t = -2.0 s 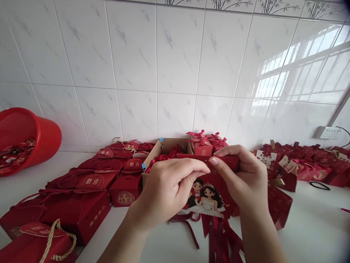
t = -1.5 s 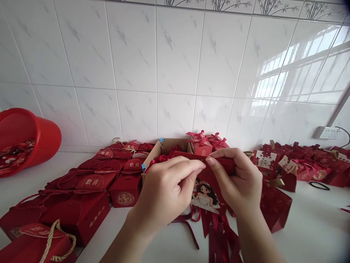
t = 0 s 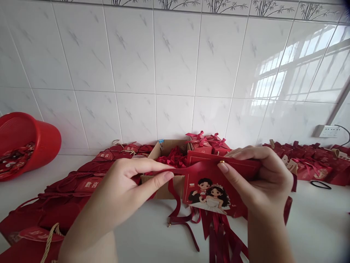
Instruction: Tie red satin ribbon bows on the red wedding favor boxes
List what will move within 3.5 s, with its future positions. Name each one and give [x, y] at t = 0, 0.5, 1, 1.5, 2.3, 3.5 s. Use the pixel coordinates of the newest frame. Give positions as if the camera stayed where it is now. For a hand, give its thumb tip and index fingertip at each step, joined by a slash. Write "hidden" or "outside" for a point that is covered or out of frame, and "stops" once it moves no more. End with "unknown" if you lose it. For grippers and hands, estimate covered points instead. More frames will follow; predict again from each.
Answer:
red gift bag with bride and groom picture: [214, 186] [189, 205] [203, 191] [204, 190] [198, 177] [194, 180]
dark red handle strap: [187, 169] [165, 172] [186, 211] [190, 206] [198, 216] [197, 205]
left hand: [172, 175]/[176, 172] [157, 160]/[134, 144] [194, 201]/[199, 196] [199, 194]/[203, 197] [194, 192]/[205, 213] [193, 186]/[190, 183]
right hand: [221, 166]/[236, 161] [203, 209]/[214, 210] [210, 214]/[214, 219] [212, 213]/[217, 217] [215, 193]/[211, 206] [213, 187]/[215, 195]

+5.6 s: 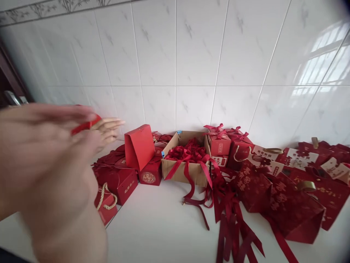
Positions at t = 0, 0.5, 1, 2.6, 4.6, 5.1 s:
plain red gift bag: [140, 148] [142, 144] [197, 185] hidden hidden hidden
cardboard box of red ribbons: [187, 159] [187, 159] [187, 159] [187, 158] [180, 157] [185, 158]

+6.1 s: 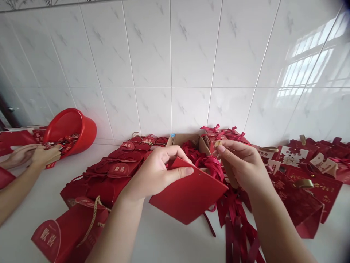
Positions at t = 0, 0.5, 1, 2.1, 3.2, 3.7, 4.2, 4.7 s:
plain red gift bag: [189, 194] [197, 216] [190, 214] [194, 221] [187, 212] [185, 192] [188, 187] [182, 195]
gold handle strap: [226, 164] [204, 177] [205, 171] [208, 165] [236, 212] [211, 201] [221, 192] [217, 195]
left hand: [194, 167]/[190, 168] [195, 178]/[190, 175] [190, 172]/[198, 160] [201, 183]/[212, 159] [189, 168]/[184, 157] [189, 160]/[185, 148] [194, 159]/[195, 145] [189, 155]/[187, 144]
right hand: [219, 148]/[214, 148] [205, 177]/[196, 169] [210, 169]/[202, 164] [212, 159]/[211, 161] [205, 174]/[194, 181] [202, 171]/[191, 165] [202, 164]/[194, 160] [206, 162]/[202, 155]

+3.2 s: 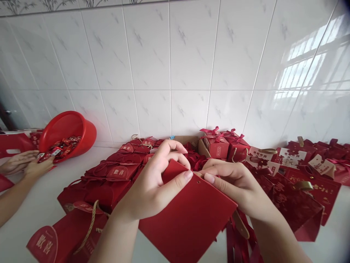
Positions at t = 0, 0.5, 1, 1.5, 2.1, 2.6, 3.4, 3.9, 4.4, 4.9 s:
plain red gift bag: [189, 216] [186, 195] [189, 190] [184, 198] [178, 192] [182, 192] [183, 199] [185, 203] [185, 205] [189, 205]
gold handle strap: [238, 216] [213, 204] [222, 194] [219, 197] [210, 158] [207, 151] [202, 154] [203, 154] stops
left hand: [190, 171]/[185, 160] [190, 163]/[186, 151] [195, 162]/[196, 148] [189, 158]/[188, 147] [182, 154]/[181, 148] [187, 156]/[186, 149] [189, 158]/[187, 150] [192, 161]/[189, 151] [199, 164]/[191, 153] [196, 162]/[195, 155]
right hand: [206, 176]/[195, 184] [202, 173]/[192, 168] [202, 167]/[194, 162] [206, 164]/[202, 157] [225, 159]/[225, 156] [217, 168]/[216, 168] [201, 168]/[197, 163] [202, 168]/[196, 163] [204, 172]/[198, 164] [201, 170]/[201, 166]

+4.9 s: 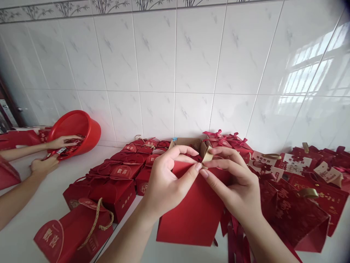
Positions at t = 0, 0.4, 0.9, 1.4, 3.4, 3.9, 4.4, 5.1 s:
plain red gift bag: [190, 207] [189, 210] [192, 204] [193, 204] hidden outside stops
gold handle strap: [207, 155] [206, 157] [208, 153] [206, 151] [317, 212] stops
red favor box with gold rope handle: [75, 232] [75, 232] [75, 232] [75, 232] [75, 232] outside [164, 257] [183, 254]
red satin ribbon: hidden hidden hidden hidden hidden hidden [223, 181] [220, 211]
left hand: [200, 164]/[199, 157] [198, 162]/[196, 155] [196, 159]/[189, 158] [195, 158]/[185, 158] unknown
right hand: [205, 171]/[205, 167] [207, 171]/[209, 167] [206, 166]/[211, 158] [206, 164]/[215, 154] unknown

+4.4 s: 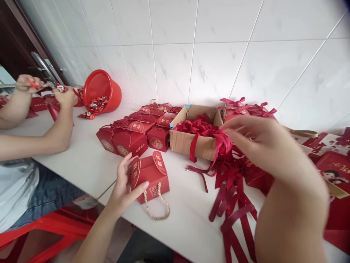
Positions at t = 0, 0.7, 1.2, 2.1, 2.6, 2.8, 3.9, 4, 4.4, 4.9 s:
red favor box with gold rope handle: [150, 177] [168, 182] [168, 182] [168, 182] [168, 182] [168, 182] [168, 180] [169, 180] [169, 182] [173, 191]
red satin ribbon: [220, 139] [206, 159] [193, 178] [163, 218] [154, 201] [161, 206] [194, 183] [194, 183] [195, 183] [195, 187]
left hand: [146, 180]/[131, 155] [151, 179]/[145, 159] [172, 220]/[174, 166] [160, 208]/[163, 194] [141, 195]/[141, 192] [160, 217]/[156, 201] [164, 184]/[163, 172] [164, 185]/[162, 171] [166, 186]/[159, 169] [166, 195]/[172, 177]

